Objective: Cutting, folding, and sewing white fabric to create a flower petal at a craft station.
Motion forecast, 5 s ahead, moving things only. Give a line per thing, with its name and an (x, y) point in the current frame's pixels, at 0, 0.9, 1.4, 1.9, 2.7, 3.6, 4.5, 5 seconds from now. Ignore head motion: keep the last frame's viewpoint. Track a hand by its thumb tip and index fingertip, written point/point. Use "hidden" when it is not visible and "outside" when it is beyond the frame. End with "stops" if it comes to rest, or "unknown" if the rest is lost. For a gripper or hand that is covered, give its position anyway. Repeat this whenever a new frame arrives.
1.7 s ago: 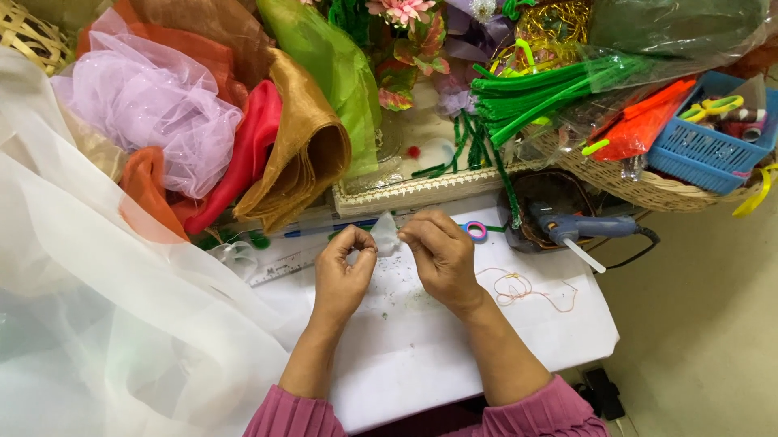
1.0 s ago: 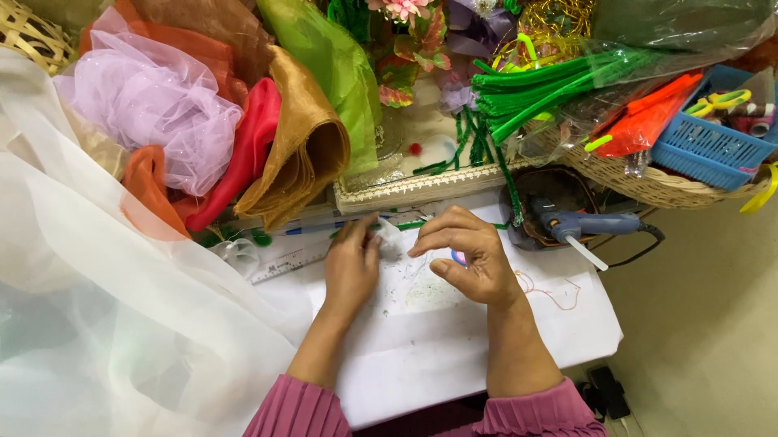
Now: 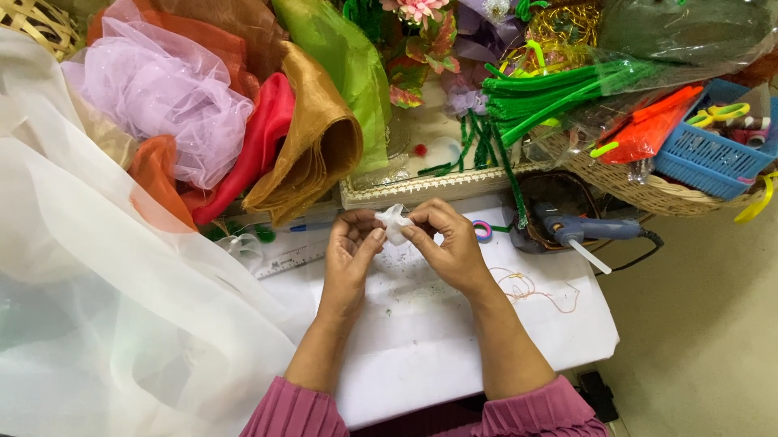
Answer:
small white fabric petal: (393, 223) (384, 232) (392, 230) (382, 239) (389, 242) (399, 247) (380, 232) (381, 238)
left hand: (382, 230)/(372, 214) (374, 232)/(374, 229) (379, 229)/(385, 222) (379, 227)/(377, 236) (380, 229)/(378, 238) (393, 242)/(394, 243) (390, 236)/(388, 234) (384, 231)/(385, 233)
right hand: (403, 226)/(405, 227) (397, 226)/(390, 231) (402, 228)/(400, 228) (392, 235)/(387, 232) (395, 225)/(389, 221) (397, 223)/(399, 224) (396, 228)/(396, 231) (395, 232)/(396, 234)

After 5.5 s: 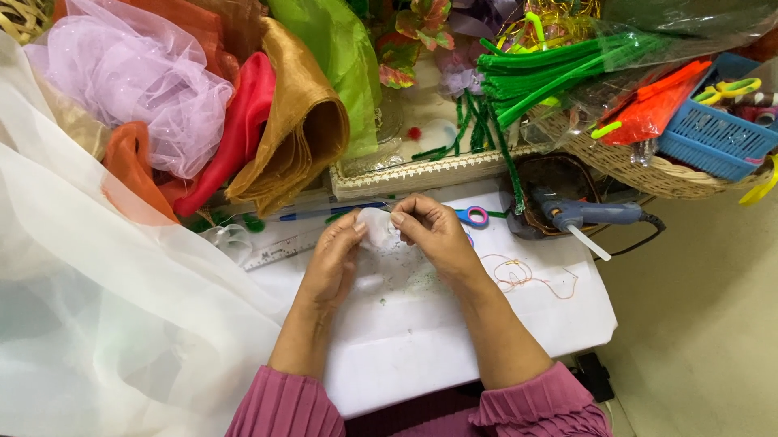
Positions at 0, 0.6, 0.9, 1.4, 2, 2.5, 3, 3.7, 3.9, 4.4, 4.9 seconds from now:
small white fabric petal: (378, 228) (365, 222) (367, 220) (365, 217) (365, 216) (369, 219) (357, 213) (357, 210) (357, 214) (363, 217) (371, 212)
sewing needle with white thread: hidden hidden hidden hidden (393, 201) (383, 218) (405, 212) (429, 196) (432, 193) stops
left hand: (368, 223)/(376, 229) (363, 218)/(368, 216) (363, 217)/(370, 212) (365, 216)/(369, 208) (363, 216)/(366, 211) (366, 214)/(370, 211) (340, 207)/(344, 203) (340, 214)/(339, 205) (347, 220)/(344, 209) (353, 227)/(352, 218) (367, 230)/(370, 224)
right hand: (392, 215)/(392, 220) (383, 227)/(386, 218) (384, 229)/(388, 224) (387, 220)/(391, 221) (386, 223)/(387, 217) (388, 215)/(390, 218) (409, 211)/(411, 214) (437, 196)/(440, 201) (440, 193)/(442, 197) (441, 189)/(443, 190) (439, 186)/(440, 188)

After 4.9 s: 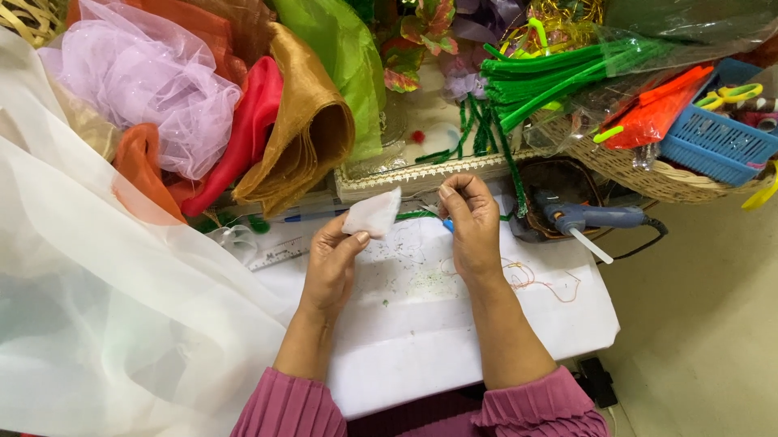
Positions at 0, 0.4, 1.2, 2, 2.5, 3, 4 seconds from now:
small white fabric petal: (373, 214) (387, 222) (370, 220) (383, 226) (374, 226) (376, 228) (376, 240)
sewing needle with white thread: (435, 191) (437, 188) (413, 203) (413, 205) (434, 193) (394, 213) hidden
left hand: (370, 232)/(373, 226) (385, 246)/(391, 236) (378, 237)/(373, 231) (383, 237)/(381, 237) (380, 226)/(384, 229) (391, 237)/(387, 237) (371, 222)/(376, 239)
right hand: (441, 189)/(442, 190) (443, 188)/(444, 190) (425, 205)/(415, 203) (425, 196)/(415, 204) (443, 184)/(431, 192) (403, 214)/(398, 210) (388, 224)/(390, 228)

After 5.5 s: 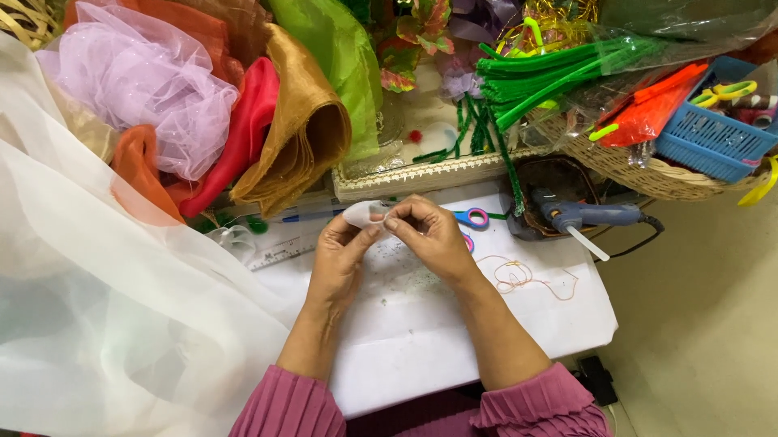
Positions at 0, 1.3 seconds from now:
left hand: (382, 226)/(378, 209) (361, 214)/(355, 206)

